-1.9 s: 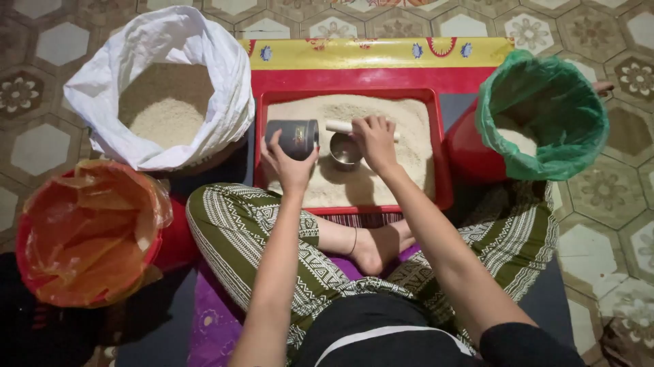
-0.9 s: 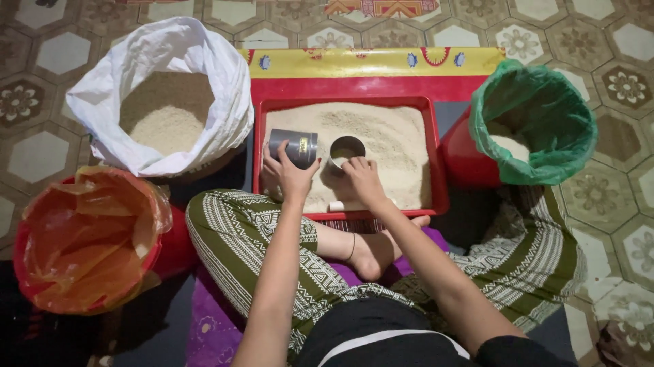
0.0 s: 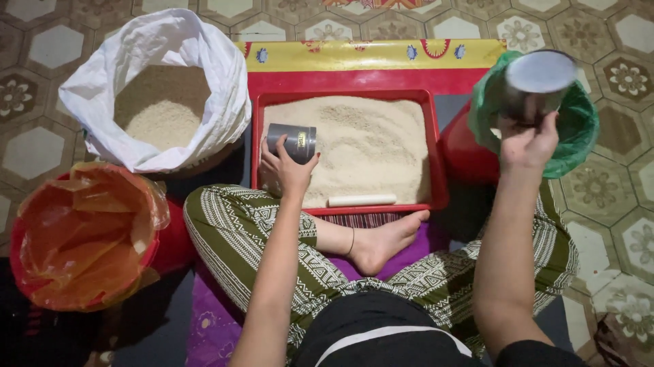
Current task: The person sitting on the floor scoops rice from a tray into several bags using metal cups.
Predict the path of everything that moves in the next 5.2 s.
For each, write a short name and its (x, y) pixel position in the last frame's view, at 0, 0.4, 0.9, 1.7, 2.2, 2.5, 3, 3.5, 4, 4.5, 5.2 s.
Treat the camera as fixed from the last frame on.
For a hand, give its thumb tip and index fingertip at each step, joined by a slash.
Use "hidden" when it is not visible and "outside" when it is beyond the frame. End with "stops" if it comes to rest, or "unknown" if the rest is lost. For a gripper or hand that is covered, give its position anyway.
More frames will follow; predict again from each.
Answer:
large gray metal cup with yellow label: (291, 142) (296, 140) (327, 112) (304, 137) (313, 124) (330, 119) (294, 138) (293, 146) (292, 146) (292, 147) (301, 147)
small shiny steel cup: (538, 87) (431, 115) (413, 151) (368, 133) (345, 155) (345, 155) (345, 155) (345, 155) (345, 155) (345, 155) (517, 92)
white leveling stick: (362, 200) (362, 200) (362, 200) (362, 200) (362, 200) (364, 197) (362, 190) (352, 143) (367, 194) (372, 181) (372, 181)
left hand: (320, 157)/(287, 135) (322, 157)/(291, 134) (347, 142)/(344, 121) (303, 140)/(272, 138) (337, 152)/(305, 127) (345, 155)/(333, 130) (322, 159)/(287, 135) (320, 161)/(286, 138) (320, 160)/(287, 139) (320, 160)/(288, 139) (327, 164)/(300, 138)
right hand: (555, 111)/(539, 96) (436, 127)/(434, 126) (419, 161)/(417, 163) (369, 144)/(367, 150) (349, 189)/(350, 175) (353, 205)/(357, 193) (359, 196)/(357, 183) (348, 148)/(346, 138) (365, 198)/(363, 191) (345, 182)/(344, 163) (534, 113)/(530, 116)

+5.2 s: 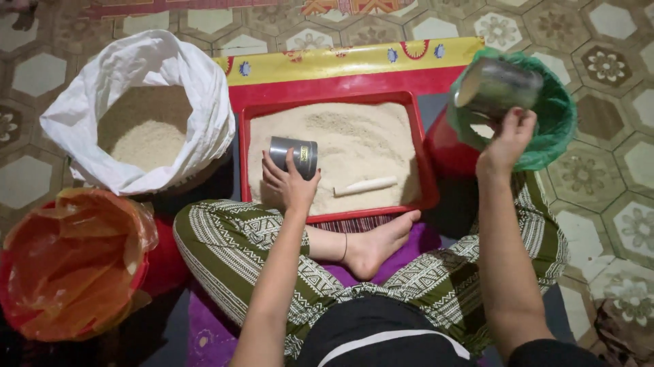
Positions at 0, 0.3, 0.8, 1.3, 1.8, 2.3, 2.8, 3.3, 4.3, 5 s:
large gray metal cup with yellow label: (293, 157) (297, 157) (294, 155) (316, 143) (305, 154) (301, 149) (301, 146) (326, 134) (295, 156) (294, 156)
small shiny steel cup: (499, 89) (517, 93) (347, 137) (383, 140) (362, 155) (358, 142) (342, 164) stops
white leveling stick: (365, 186) (365, 186) (365, 186) (365, 186) (365, 186) (365, 186) (365, 186) (367, 187) (352, 151) (361, 196)
left hand: (320, 172)/(291, 149) (323, 174)/(295, 149) (320, 171)/(292, 149) (334, 175)/(329, 155) (329, 168)/(298, 146) (292, 152)/(270, 151) (318, 155)/(277, 137) (339, 166)/(340, 135) (317, 176)/(296, 151) (317, 174)/(295, 150)
right hand: (518, 107)/(515, 110) (536, 120)/(522, 107) (348, 146)/(349, 146) (397, 140)/(394, 141) (371, 153)/(369, 161) (370, 146)/(366, 145) (352, 188)/(349, 172) (359, 198)/(357, 184) (353, 157)/(347, 143) (362, 204)/(358, 194)

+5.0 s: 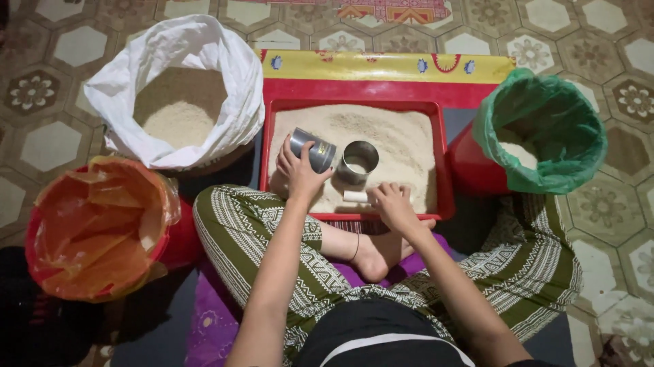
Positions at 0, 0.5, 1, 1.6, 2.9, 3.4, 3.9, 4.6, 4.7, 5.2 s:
large gray metal cup with yellow label: (312, 150) (311, 148) (311, 148) (311, 149) (320, 140) (348, 130) (325, 127) (313, 143) stops
small shiny steel cup: (359, 161) (359, 161) (460, 117) (529, 118) (361, 162) stops
white leveling stick: (374, 198) (379, 200) (379, 200) (379, 200) (379, 200) (377, 199) (376, 197) (391, 148) (381, 147) (403, 155)
left hand: (332, 171)/(314, 144) (333, 169)/(313, 143) (332, 169)/(313, 142) (334, 169)/(311, 141) (335, 151)/(295, 125) (363, 159)/(352, 118) (345, 147)/(315, 114) (337, 160)/(311, 131) stops
right hand: (374, 206)/(371, 195) (363, 183)/(359, 175) (475, 145)/(472, 131) (555, 144)/(546, 130) (351, 190)/(350, 171) (372, 205)/(376, 197) (369, 205)/(370, 191) (390, 157)/(395, 145) (380, 154)/(384, 142) (401, 166)/(406, 155)

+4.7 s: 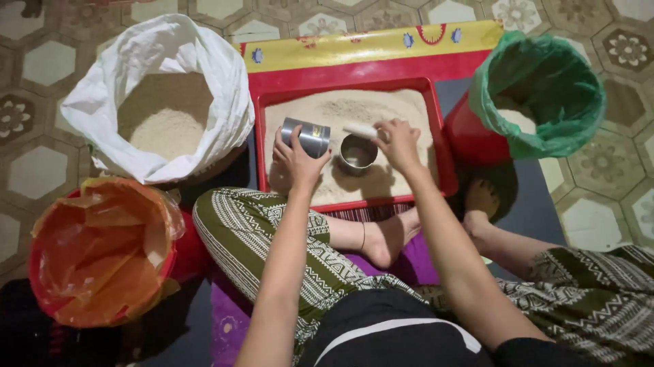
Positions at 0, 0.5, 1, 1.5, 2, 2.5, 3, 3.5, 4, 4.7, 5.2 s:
small shiny steel cup: (358, 152) (358, 152) (355, 150) (512, 70) (511, 91) (366, 130) (355, 144) stops
white leveling stick: (372, 133) (396, 138) (391, 156) stops
right hand: (372, 141)/(374, 127) (394, 149)/(398, 137) (358, 170)/(354, 164) (542, 81)/(538, 83) (542, 107)/(530, 103) (373, 138)/(370, 133) (368, 147)/(371, 142) (362, 147)/(375, 141) (361, 155)/(361, 149) (356, 142)/(359, 143) (360, 143)/(359, 147)

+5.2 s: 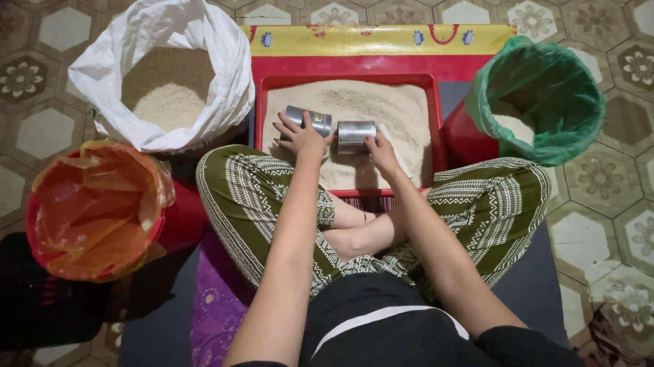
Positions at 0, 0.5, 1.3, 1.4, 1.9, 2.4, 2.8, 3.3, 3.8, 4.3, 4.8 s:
large gray metal cup with yellow label: (308, 122) (313, 132) (305, 119) (308, 117) (322, 115) (298, 131) (299, 129) (300, 129) (298, 130) (301, 127) (319, 130)
small shiny steel cup: (357, 137) (372, 134) (352, 142) (353, 144) (353, 144) (353, 144) (353, 144) (373, 135) (527, 88) (464, 96) (369, 141)
white leveling stick: (395, 154) (395, 154) (395, 154) (395, 154) (391, 153) (361, 127) (371, 179) stops
left hand: (332, 135)/(304, 112) (337, 144)/(307, 122) (326, 134)/(282, 119) (334, 139)/(290, 118) (344, 144)/(312, 124) (324, 145)/(288, 118) (324, 141)/(289, 118) (327, 142)/(293, 120) (327, 142)/(292, 120) (330, 139)/(295, 116) (341, 142)/(304, 116)
right hand: (366, 136)/(364, 141) (381, 138)/(381, 140) (354, 158)/(349, 149) (360, 159)/(362, 142) (389, 162)/(396, 154) (369, 136)/(363, 124) (381, 186)/(374, 172) (378, 159)/(375, 152) (545, 109)/(542, 100) (481, 110)/(486, 101) (381, 146)/(376, 143)

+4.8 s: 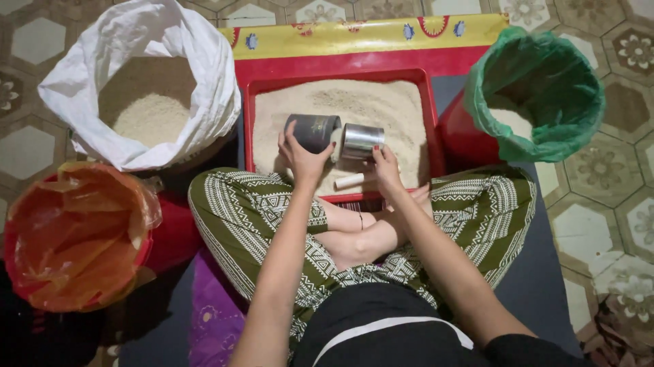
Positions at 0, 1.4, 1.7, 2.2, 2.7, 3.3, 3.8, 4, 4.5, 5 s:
large gray metal cup with yellow label: (312, 134) (304, 115) (291, 128) (298, 134) (296, 134) (297, 133) (296, 135) (296, 135) (306, 135) (296, 135)
small shiny steel cup: (363, 142) (348, 144) (348, 144) (348, 144) (348, 141) (436, 88) (572, 53) (493, 77) (358, 149) (350, 153)
white leveling stick: (365, 178) (370, 176) (366, 135) (361, 152) (360, 185) stops
left hand: (335, 145)/(295, 120) (334, 138)/(293, 121) (321, 137)/(280, 118) (326, 145)/(289, 121) (323, 144)/(288, 123) (326, 143)/(290, 123) (325, 147)/(291, 126) (326, 145)/(291, 124) (330, 153)/(299, 124) (304, 136)/(267, 135)
right hand: (375, 146)/(371, 143) (370, 181)/(368, 175) (371, 144)/(368, 131) (365, 158)/(362, 148) (348, 159)/(343, 146) (454, 111)/(449, 104) (600, 74)/(582, 54) (528, 85)/(518, 75) (371, 144)/(369, 143) (335, 170)/(340, 170)

